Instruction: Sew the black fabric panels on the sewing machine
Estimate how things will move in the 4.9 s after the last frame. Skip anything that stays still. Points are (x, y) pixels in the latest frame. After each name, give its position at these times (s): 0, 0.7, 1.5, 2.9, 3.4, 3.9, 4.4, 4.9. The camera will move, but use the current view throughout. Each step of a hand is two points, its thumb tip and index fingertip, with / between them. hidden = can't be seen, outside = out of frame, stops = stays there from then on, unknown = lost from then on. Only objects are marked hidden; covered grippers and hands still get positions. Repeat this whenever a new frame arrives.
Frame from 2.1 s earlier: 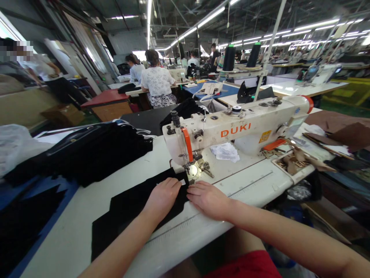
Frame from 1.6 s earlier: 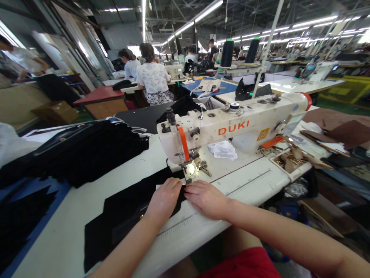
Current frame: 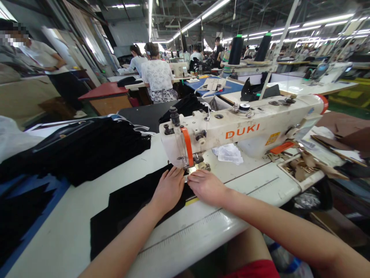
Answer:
black fabric panel: (134, 210) (135, 208) (135, 207) (24, 129) (74, 136) (67, 134) stops
black fabric panel: (20, 216) (20, 216) (20, 216) (20, 216) (20, 216) (20, 216) outside (79, 239)
left hand: (184, 178)/(187, 172) (184, 187)/(189, 178) (184, 185)/(188, 176) outside (60, 154)/(50, 138) outside outside (136, 203)/(139, 208)
right hand: (190, 187)/(191, 188) (191, 185)/(189, 185) (191, 185)/(191, 185) (192, 189)/(189, 192) (194, 189)/(189, 192) (195, 191)/(189, 193) (194, 190)/(189, 194) (188, 205)/(182, 207)

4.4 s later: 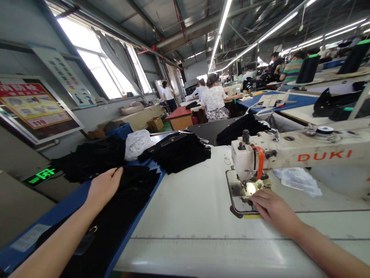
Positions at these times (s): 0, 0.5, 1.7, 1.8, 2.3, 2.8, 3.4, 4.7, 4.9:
black fabric panel: (107, 212) (180, 203) (203, 202) (202, 202) (206, 204) (204, 204) (201, 201) stops
white label strip: hidden hidden hidden hidden (271, 188) (237, 197) (238, 188) (229, 190) (229, 190)
left hand: (127, 167)/(127, 173) (209, 193)/(209, 199) (241, 201)/(235, 185) (240, 201)/(234, 186) (244, 207)/(250, 196) (232, 198)/(234, 199) (232, 192)/(237, 192) (237, 197)/(244, 198) (237, 197)/(244, 198)
right hand: (255, 202)/(248, 203) (249, 212)/(242, 212) (308, 185)/(306, 187) (307, 185)/(306, 189) (283, 193)/(281, 195) (249, 209)/(243, 204) (245, 222)/(240, 204) (247, 222)/(240, 212) (247, 222)/(240, 212)

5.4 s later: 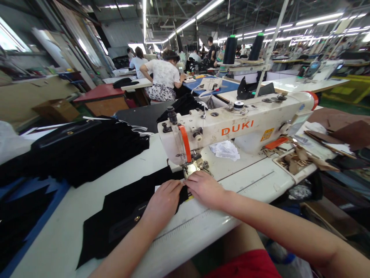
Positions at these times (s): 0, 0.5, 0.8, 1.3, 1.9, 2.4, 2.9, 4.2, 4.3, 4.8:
black fabric panel: (129, 215) (132, 215) (137, 205) (137, 203) (136, 200) (125, 220) (116, 199) (66, 135) stops
white label strip: (165, 186) (166, 187) (169, 181) (169, 178) (169, 174) (164, 188) (154, 179) hidden hidden hidden
left hand: (179, 192)/(184, 185) (184, 197)/(187, 183) (187, 190)/(188, 177) (187, 186)/(188, 175) (186, 183)/(187, 172) (178, 203)/(180, 185) (83, 225)/(102, 209) outside outside outside
right hand: (188, 189)/(186, 188) (189, 186)/(189, 185) (190, 179)/(191, 180) (191, 178)/(192, 179) (191, 177)/(192, 179) (194, 181)/(191, 182) (194, 184)/(189, 187) stops

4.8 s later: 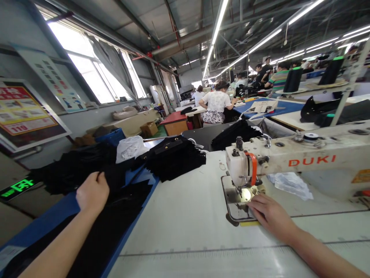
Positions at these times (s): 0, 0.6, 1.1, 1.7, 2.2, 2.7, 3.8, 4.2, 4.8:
black fabric panel: (107, 189) (203, 212) (202, 213) (206, 206) (206, 209) (206, 208) (204, 208) (206, 214) (204, 212)
white label strip: hidden hidden hidden hidden hidden hidden (295, 178) (261, 205) (236, 202)
left hand: (107, 173)/(105, 175) (237, 218)/(236, 217) (236, 216)/(235, 200) (235, 217)/(234, 198) (234, 216)/(233, 199) (235, 216)/(233, 199) (235, 216)/(233, 199) (259, 219)/(268, 208) (229, 201)/(237, 201)
right hand: (253, 207)/(247, 208) (256, 209)/(253, 213) (276, 198)/(269, 198) (300, 188)/(299, 191) (302, 188)/(300, 188) (306, 187)/(303, 190) (306, 184)/(300, 185) (264, 214)/(259, 215) (246, 227)/(240, 217)

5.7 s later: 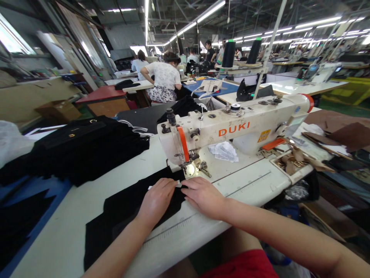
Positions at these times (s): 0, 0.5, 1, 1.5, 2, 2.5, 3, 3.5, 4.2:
black fabric panel: (131, 214) (132, 215) (125, 221) (126, 223) (133, 213) (134, 211) (134, 209) (133, 209) (139, 202)
left hand: (173, 186)/(179, 185) (156, 191)/(159, 194) (169, 193)/(176, 174) (172, 191)/(178, 190) (176, 185)/(181, 185) (176, 185)/(182, 184) (177, 186)/(182, 184) (178, 192)/(184, 181) (181, 184)/(187, 175)
right hand: (185, 198)/(181, 194) (183, 195)/(179, 192) (183, 197)/(178, 191) (186, 210)/(180, 202) (185, 203)/(181, 196) (186, 202)/(182, 197) (187, 187)/(186, 185) (187, 184)/(186, 185) (189, 179)/(190, 181)

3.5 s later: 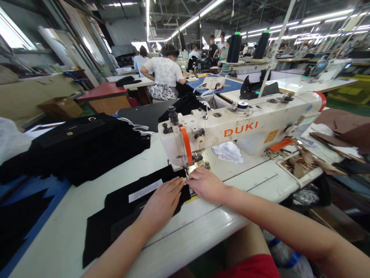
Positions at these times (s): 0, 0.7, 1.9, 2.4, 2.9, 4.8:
black fabric panel: (133, 213) (139, 206) (139, 201) (130, 231) (122, 239) (28, 132)
white label strip: (145, 191) (145, 191) (145, 191) (139, 204) (108, 202) (158, 217)
left hand: (179, 194)/(186, 183) (183, 185)/(189, 176) (183, 181)/(187, 172) (147, 204)/(150, 191) (113, 207)/(125, 199) (33, 159)/(23, 145)
right hand: (189, 186)/(188, 186) (192, 181)/(192, 182) (192, 180)/(193, 182) (186, 203)/(185, 202) (185, 204)/(182, 204) (164, 213)/(164, 215)

